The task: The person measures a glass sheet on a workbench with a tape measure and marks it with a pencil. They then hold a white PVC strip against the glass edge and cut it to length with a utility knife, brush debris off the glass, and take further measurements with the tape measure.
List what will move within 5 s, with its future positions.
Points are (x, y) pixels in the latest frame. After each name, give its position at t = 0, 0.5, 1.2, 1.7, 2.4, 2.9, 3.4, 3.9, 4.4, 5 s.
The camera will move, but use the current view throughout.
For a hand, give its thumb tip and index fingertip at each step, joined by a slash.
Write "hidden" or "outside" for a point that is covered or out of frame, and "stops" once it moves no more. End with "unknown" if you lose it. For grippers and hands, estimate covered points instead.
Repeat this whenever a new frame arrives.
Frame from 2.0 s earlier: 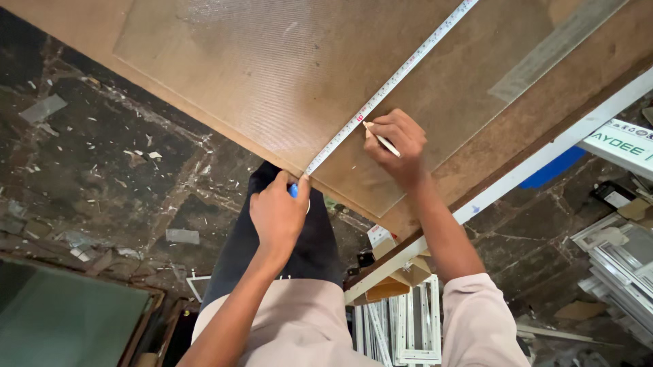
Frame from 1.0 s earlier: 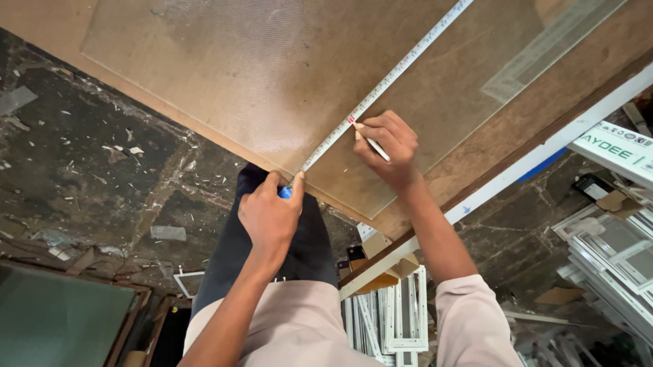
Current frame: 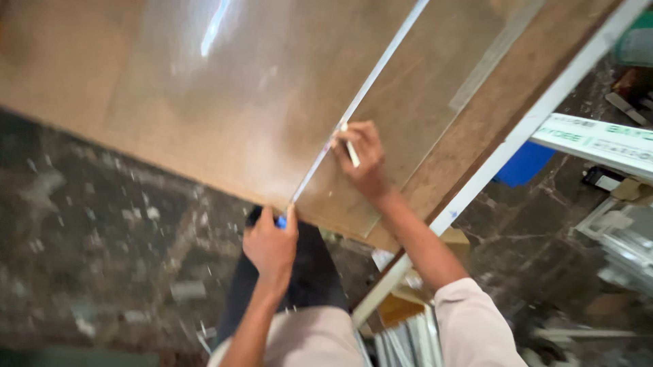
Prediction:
blue tape measure: (282, 221) (273, 210) (280, 218) (238, 237) (141, 209) (99, 136) (40, 33) (34, 44) stops
white marking pencil: (350, 148) (335, 139) (341, 140) (388, 143) (242, 134) outside stops
long white straightedge strip: (510, 148) (510, 148) (510, 148) (510, 148) (510, 148) (510, 148) (510, 148) (468, 211) (435, 128) (442, 53)
left hand: (291, 207)/(276, 217) (285, 195)/(268, 201) (290, 203)/(275, 214) (250, 211)/(254, 215) (153, 175)/(153, 176) (94, 52)/outside (101, 81)/(71, 19) (197, 160)/(167, 110) (206, 170)/(176, 112) (402, 64)/outside
right hand: (333, 141)/(340, 135) (327, 139)/(332, 130) (329, 141)/(335, 132) (390, 154)/(386, 148) (210, 150)/(225, 123) (196, 101)/(216, 73) (341, 274)/(387, 297) (346, 281)/(363, 288) (316, 236)/(334, 246) (273, 222)/(312, 220)

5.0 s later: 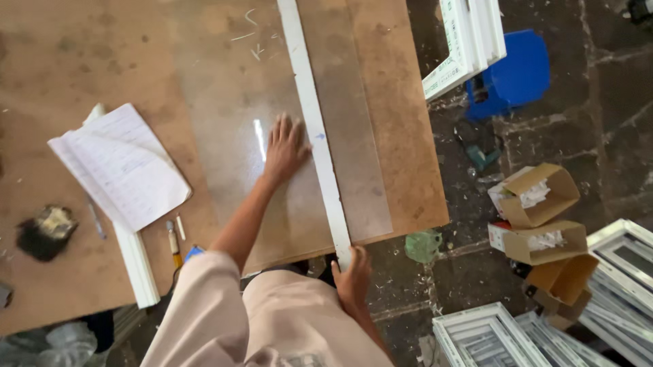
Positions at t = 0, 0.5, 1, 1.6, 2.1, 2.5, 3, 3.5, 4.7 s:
long white straightedge strip: (316, 131) (318, 135) (316, 134) (316, 133) (315, 132) (315, 132) (315, 133) (314, 133) (321, 161)
left hand: (315, 143)/(300, 114) (322, 90)/(296, 54) (317, 82)/(293, 50) stops
right hand: (333, 263)/(351, 246) (337, 275)/(355, 260) (335, 273)/(352, 254) (334, 272)/(351, 255) (334, 271)/(349, 254) (335, 271)/(351, 254) (333, 270)/(351, 253) (334, 271)/(350, 253) (335, 270)/(353, 248)

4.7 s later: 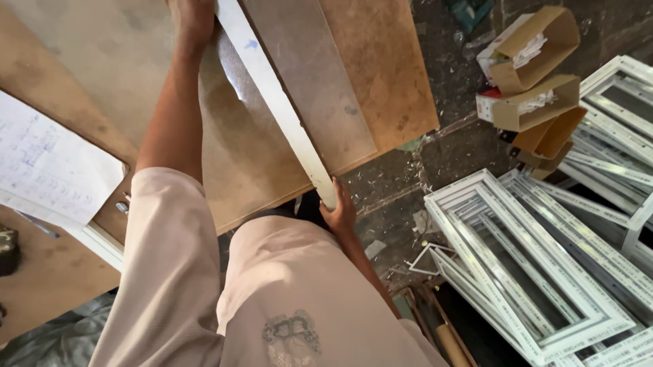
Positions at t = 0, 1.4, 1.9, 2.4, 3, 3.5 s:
long white straightedge strip: (270, 90) (279, 107) (278, 108) (267, 72) (252, 43) (231, 9)

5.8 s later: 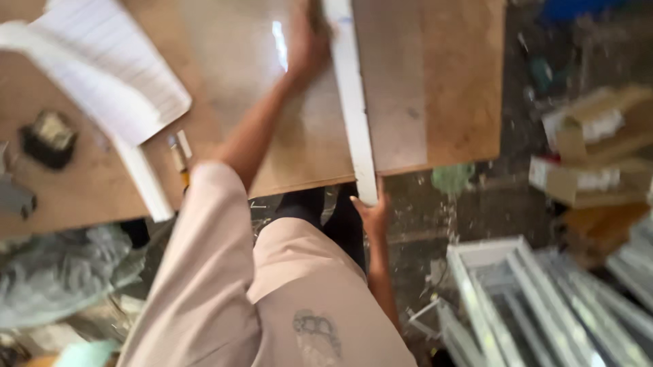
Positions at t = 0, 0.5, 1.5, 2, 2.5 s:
long white straightedge strip: (352, 92) (323, 70) stops
yellow-handled glass cutter: (180, 160) (180, 160) (190, 168) (228, 164) (167, 240)
left hand: (329, 18)/outside (96, 326)/(62, 330) outside (179, 263)/(185, 263) (267, 291)/(273, 291)
right hand: (353, 197)/(380, 175) (389, 183)/(401, 165) (183, 161)/(179, 157) (220, 167)/(220, 160) (163, 240)/(160, 244)

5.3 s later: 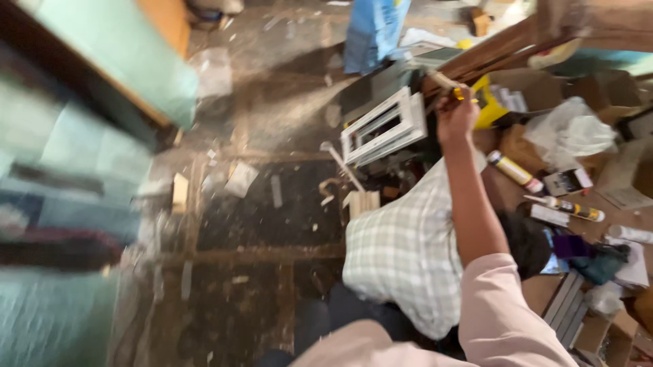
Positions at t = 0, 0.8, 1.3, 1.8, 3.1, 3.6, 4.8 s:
yellow-handled glass cutter: (449, 86) outside outside outside outside outside outside
left hand: (270, 355)/(268, 353) outside outside outside outside outside outside
right hand: (465, 78)/(459, 80) outside outside outside outside outside outside

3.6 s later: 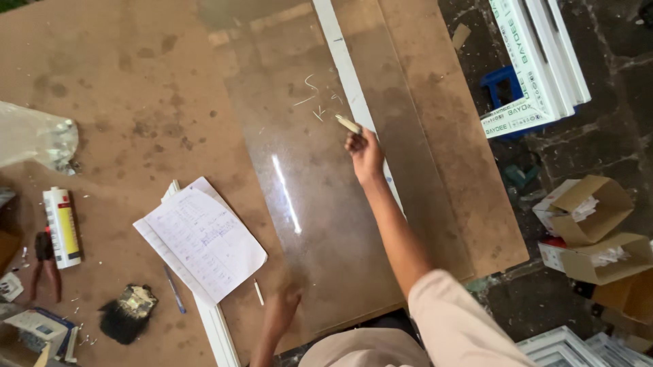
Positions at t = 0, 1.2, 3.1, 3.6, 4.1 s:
long white straightedge strip: (360, 110) (425, 219) (332, 86) (333, 90) (353, 128)
yellow-handled glass cutter: (349, 124) (453, 238) hidden hidden (357, 65)
left hand: (300, 294)/(296, 289) (372, 195)/(356, 157) (387, 172)/(378, 150) (387, 170)/(378, 147) (384, 171)/(375, 140)
right hand: (366, 125)/(355, 122) (470, 246)/(457, 242) unknown

